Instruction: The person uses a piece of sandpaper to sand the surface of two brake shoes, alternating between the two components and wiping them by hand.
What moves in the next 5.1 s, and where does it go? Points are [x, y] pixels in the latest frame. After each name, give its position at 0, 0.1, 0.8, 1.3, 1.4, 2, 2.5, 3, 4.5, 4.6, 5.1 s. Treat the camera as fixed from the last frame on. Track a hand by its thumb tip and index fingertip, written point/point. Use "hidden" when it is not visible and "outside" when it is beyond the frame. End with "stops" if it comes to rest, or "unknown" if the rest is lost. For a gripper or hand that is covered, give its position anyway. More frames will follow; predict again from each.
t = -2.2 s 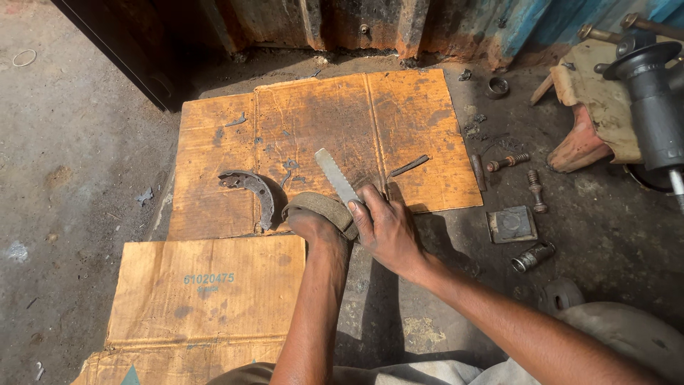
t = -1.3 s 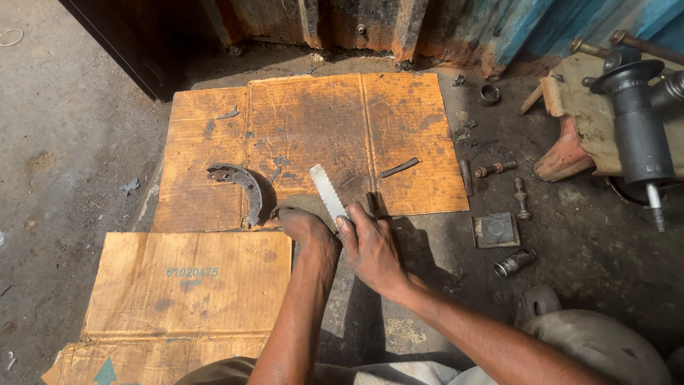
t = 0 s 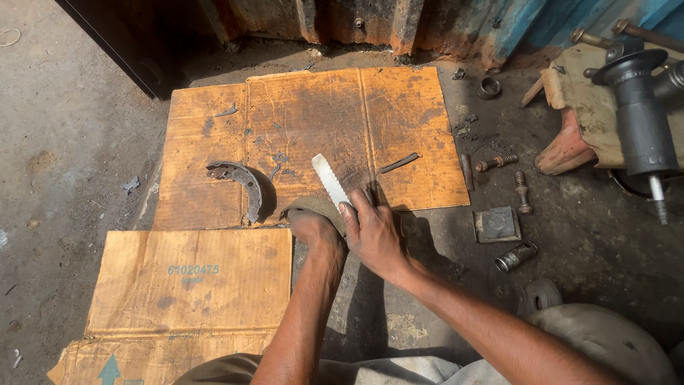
curved brake shoe: [318, 205] [314, 208] [314, 209] [316, 207] [315, 205] [307, 200] [312, 201] [323, 202] [319, 200] [301, 198] [326, 198]
flat serrated metal blade: [333, 186] [325, 193] [328, 197] [345, 170] [331, 179] [322, 201] [327, 199] [334, 180] [330, 187] [319, 204] [339, 186]
left hand: [293, 209]/[307, 196] [295, 208]/[310, 195] [295, 212]/[311, 198] [285, 206]/[303, 190] [288, 204]/[306, 187] [290, 201]/[309, 191] [296, 199]/[312, 188] [292, 195]/[312, 185] [291, 199]/[310, 192] [291, 200]/[312, 193] [297, 193]/[318, 184]
right hand: [340, 207]/[349, 212] [338, 214]/[343, 216] [339, 216]/[347, 217] [356, 184]/[360, 193] [342, 194]/[349, 203] [336, 217]/[344, 222] [339, 215]/[347, 218] [347, 201]/[353, 208] [340, 204]/[347, 210] [336, 222]/[340, 224] [350, 204]/[357, 214]

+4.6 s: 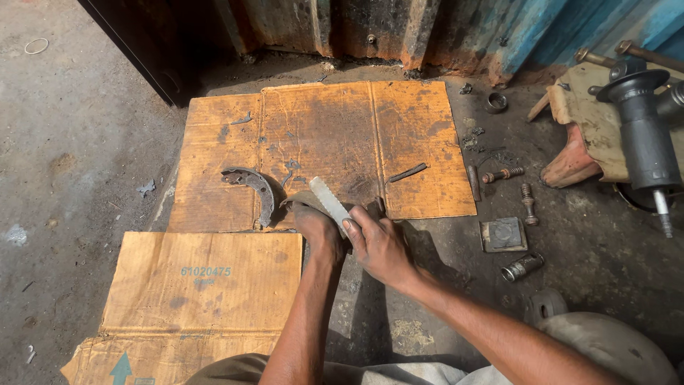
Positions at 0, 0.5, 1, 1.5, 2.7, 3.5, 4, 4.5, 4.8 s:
curved brake shoe: [312, 201] [338, 201] [324, 198] [330, 200] [332, 200] [316, 196] [323, 193] [335, 193] [331, 200]
flat serrated metal blade: [332, 206] [351, 190] [341, 195] [343, 188] [349, 176] [337, 192] [339, 189] [348, 179] [349, 199]
left hand: [303, 203]/[323, 197] [309, 196]/[329, 187] [304, 196]/[324, 188] [303, 199]/[323, 193] [303, 198]/[325, 186] [296, 194]/[320, 182] [311, 190]/[334, 185] [320, 191]/[343, 189] [314, 198]/[339, 191]
right hand: [348, 224]/[351, 226] [362, 207]/[368, 217] [352, 216]/[358, 225] [355, 209]/[358, 218] [359, 196]/[364, 207] [350, 215]/[354, 223] [353, 210]/[359, 217] [363, 201]/[365, 208] [363, 219]/[366, 220]

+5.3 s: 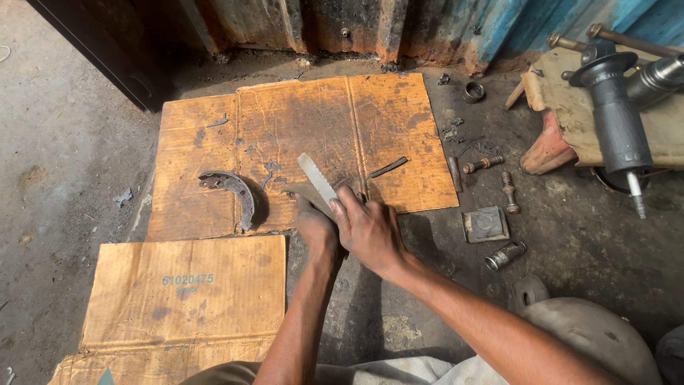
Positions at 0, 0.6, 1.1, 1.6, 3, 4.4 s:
curved brake shoe: [313, 197] [304, 197] [300, 202] [325, 200] [311, 195] [306, 190]
flat serrated metal blade: [321, 184] [317, 187] [316, 198] [336, 181] [326, 193] [317, 181]
left hand: [295, 192]/[317, 190] [279, 193]/[298, 179] [289, 199]/[306, 189] [299, 195]/[323, 186] [298, 193]/[322, 189] [306, 186]/[322, 183]
right hand: [335, 204]/[340, 207] [330, 197]/[342, 202] [329, 210]/[341, 222] [345, 194]/[348, 206] [337, 208]/[348, 223] [328, 196]/[340, 213]

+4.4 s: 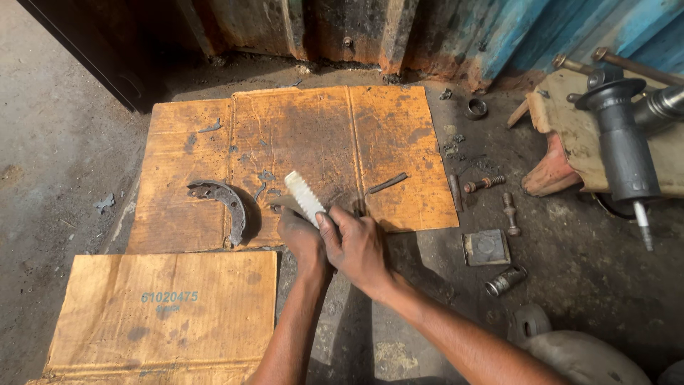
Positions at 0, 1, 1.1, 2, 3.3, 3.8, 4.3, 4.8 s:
curved brake shoe: [296, 207] [307, 201] [311, 198] [291, 210] [295, 199] [294, 193] [291, 197] [302, 187]
flat serrated metal blade: [308, 201] [319, 182] [323, 174] [303, 194] [308, 191] [308, 192] [315, 192] [318, 181]
left hand: [296, 203]/[313, 200] [291, 198]/[318, 200] [291, 195]/[316, 199] [259, 194]/[286, 195] [278, 192]/[309, 199] [278, 188]/[306, 201] [265, 187]/[293, 197] [303, 193]/[315, 206]
right hand: [319, 218]/[331, 235] [326, 195]/[336, 213] [331, 190]/[342, 210] [308, 208]/[310, 187] [320, 214]/[322, 202] [318, 213]/[320, 201] [325, 209]/[328, 199] [323, 197]/[327, 183]

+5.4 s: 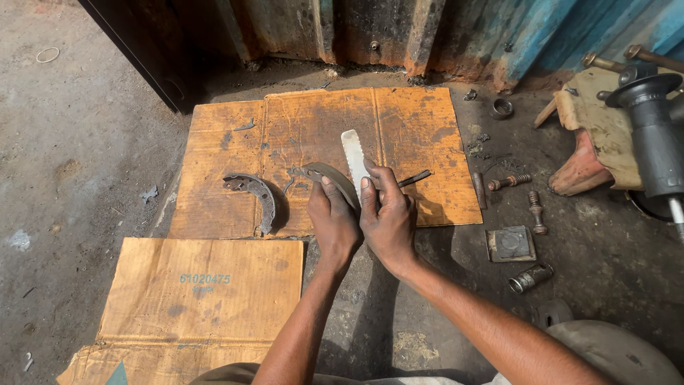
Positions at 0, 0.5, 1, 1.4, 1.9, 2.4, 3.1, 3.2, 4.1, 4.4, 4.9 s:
curved brake shoe: [337, 179] [335, 200] [324, 204] [325, 207] [309, 209] [329, 214] [324, 201] [321, 200] [337, 207] [337, 199] [323, 197]
flat serrated metal blade: [357, 166] [338, 176] [337, 186] [341, 189] [320, 204] [346, 180] [326, 190] [325, 192] [345, 188] [348, 179] [355, 180]
left hand: [325, 176]/[337, 181] [304, 187]/[335, 190] [292, 202]/[318, 196] [290, 205]/[315, 196] [291, 211]/[312, 206] [295, 215]/[315, 206] [295, 198]/[323, 196] [298, 198]/[329, 194] [313, 201]/[348, 204] [312, 192]/[343, 204] [287, 186]/[318, 188]
right hand: [364, 181]/[367, 168] [345, 195]/[350, 170] [344, 204]/[350, 186] [348, 210]/[353, 190] [333, 225]/[335, 202] [355, 200]/[361, 181] [336, 203]/[337, 185] [337, 206]/[338, 191] [354, 203]/[359, 199] [355, 197]/[359, 194] [362, 197]/[367, 188]

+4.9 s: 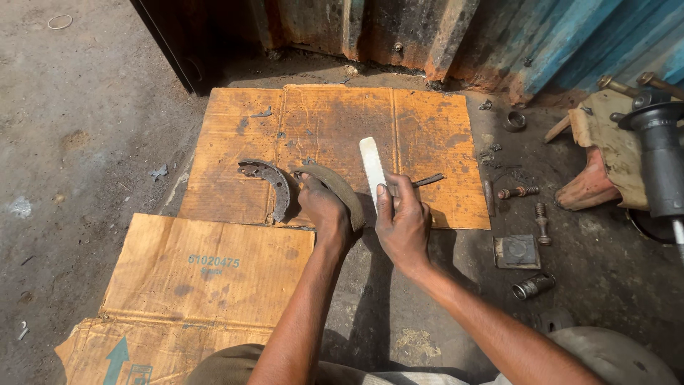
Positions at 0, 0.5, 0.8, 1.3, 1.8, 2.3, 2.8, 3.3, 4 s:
curved brake shoe: [338, 187] [353, 191] [358, 191] [367, 201] [342, 187] [344, 183] [352, 168] [370, 183] [363, 195]
flat serrated metal blade: [374, 172] [367, 169] [370, 166] [377, 170] [370, 164] [412, 111] [377, 148] [369, 150] [366, 176]
left hand: [303, 174]/[334, 178] [327, 184]/[355, 193] [336, 183]/[360, 195] [346, 190]/[367, 200] [311, 174]/[336, 174] [346, 195]/[343, 185] [335, 158]/[344, 159] [356, 160]/[366, 171] [354, 173]/[363, 185]
right hand: [380, 190]/[385, 181] [373, 188]/[376, 185] [382, 186]/[382, 179] [384, 184]/[385, 184] [370, 177]/[381, 161] [432, 129]/[439, 131] [395, 158]/[396, 138] [385, 166]/[383, 152] [388, 178]/[384, 166]

